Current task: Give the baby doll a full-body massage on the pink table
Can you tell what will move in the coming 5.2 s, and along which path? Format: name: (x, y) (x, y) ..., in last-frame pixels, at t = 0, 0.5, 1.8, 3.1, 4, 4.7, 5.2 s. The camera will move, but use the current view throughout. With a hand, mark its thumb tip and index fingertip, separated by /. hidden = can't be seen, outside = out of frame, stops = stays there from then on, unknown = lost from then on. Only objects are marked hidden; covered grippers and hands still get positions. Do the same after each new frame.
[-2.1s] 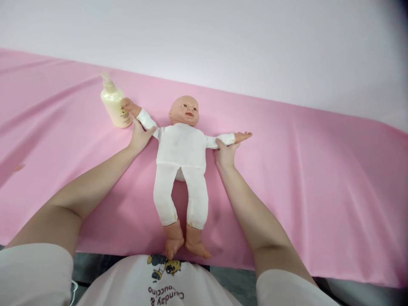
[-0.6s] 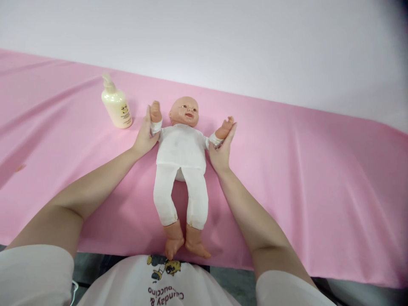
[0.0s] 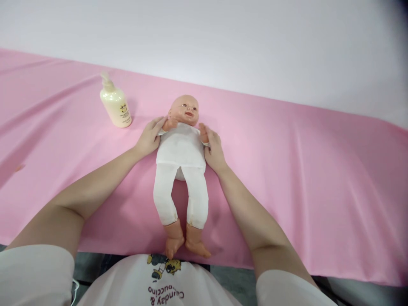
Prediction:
left hand: (163, 134)/(167, 116) (159, 129)/(138, 104) (157, 125)/(140, 102) (161, 134)/(171, 123) (162, 129)/(149, 104) (162, 134)/(169, 121) (157, 126)/(147, 107)
right hand: (206, 143)/(206, 125) (209, 138)/(243, 126) (216, 137)/(245, 125) (207, 144)/(200, 130) (213, 138)/(235, 121) (207, 145)/(201, 130) (213, 138)/(236, 122)

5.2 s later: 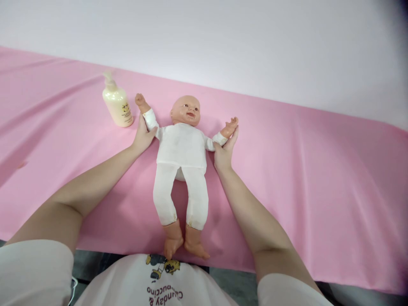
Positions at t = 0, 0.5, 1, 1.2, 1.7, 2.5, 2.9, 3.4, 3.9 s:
left hand: (158, 126)/(149, 107) (163, 132)/(164, 116) (161, 135)/(171, 124) (161, 134)/(168, 121) (159, 128)/(147, 109) (160, 134)/(171, 123) (160, 135)/(170, 122) (158, 130)/(151, 114) (160, 135)/(171, 124)
right hand: (214, 139)/(238, 123) (210, 143)/(208, 127) (207, 146)/(197, 133) (208, 145)/(203, 129) (210, 139)/(242, 127) (207, 145)/(197, 133) (207, 145)/(199, 131) (213, 139)/(239, 126) (207, 145)/(201, 132)

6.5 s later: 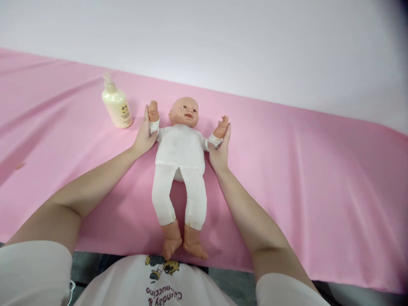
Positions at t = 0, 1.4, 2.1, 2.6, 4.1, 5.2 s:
right hand: (208, 140)/(230, 123) (212, 139)/(243, 129) (205, 147)/(197, 132) (208, 141)/(228, 123) (207, 147)/(195, 134) (207, 146)/(200, 132)

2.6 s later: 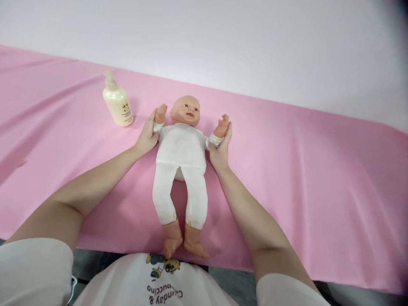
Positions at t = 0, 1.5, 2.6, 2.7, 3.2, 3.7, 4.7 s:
left hand: (163, 130)/(158, 109) (162, 135)/(173, 125) (163, 134)/(171, 121) (163, 136)/(173, 124) (159, 128)/(152, 110) (159, 128)/(158, 118) (161, 130)/(162, 121)
right hand: (209, 140)/(229, 122) (208, 146)/(197, 133) (208, 145)/(201, 131) (206, 146)/(199, 132) (215, 139)/(225, 129) (210, 138)/(212, 128) (208, 138)/(209, 130)

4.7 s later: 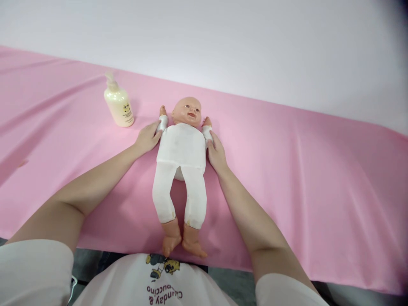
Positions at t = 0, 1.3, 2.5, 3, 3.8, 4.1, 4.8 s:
left hand: (161, 130)/(162, 122) (157, 135)/(162, 128) (163, 141)/(162, 138) (162, 132)/(157, 120) (164, 133)/(162, 120) (164, 133)/(163, 122) (162, 134)/(162, 127)
right hand: (208, 139)/(209, 130) (208, 141)/(204, 141) (205, 155)/(205, 152) unknown

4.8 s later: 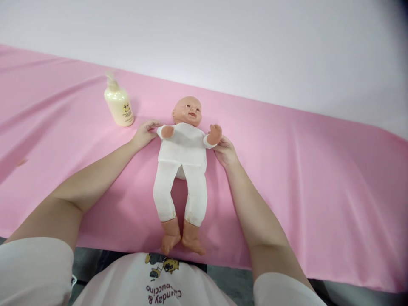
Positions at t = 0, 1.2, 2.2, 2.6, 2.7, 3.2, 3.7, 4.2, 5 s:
left hand: (162, 134)/(162, 127) (162, 132)/(158, 121) (163, 131)/(165, 124) (163, 133)/(163, 119) (163, 133)/(162, 118) (161, 138)/(160, 134) (160, 140)/(156, 140) (161, 136)/(161, 129) (161, 130)/(163, 126)
right hand: (210, 146)/(212, 136) (212, 139)/(218, 126) (208, 140)/(209, 127) (211, 140)/(220, 122) (211, 141)/(221, 122) (210, 151)/(216, 149) (212, 155)/(214, 157) (210, 145)/(211, 138) (211, 138)/(215, 127)

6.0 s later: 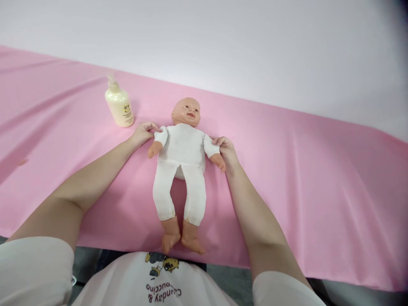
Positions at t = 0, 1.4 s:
left hand: (159, 136)/(157, 131) (161, 130)/(161, 120)
right hand: (211, 147)/(218, 146) (211, 138)/(211, 131)

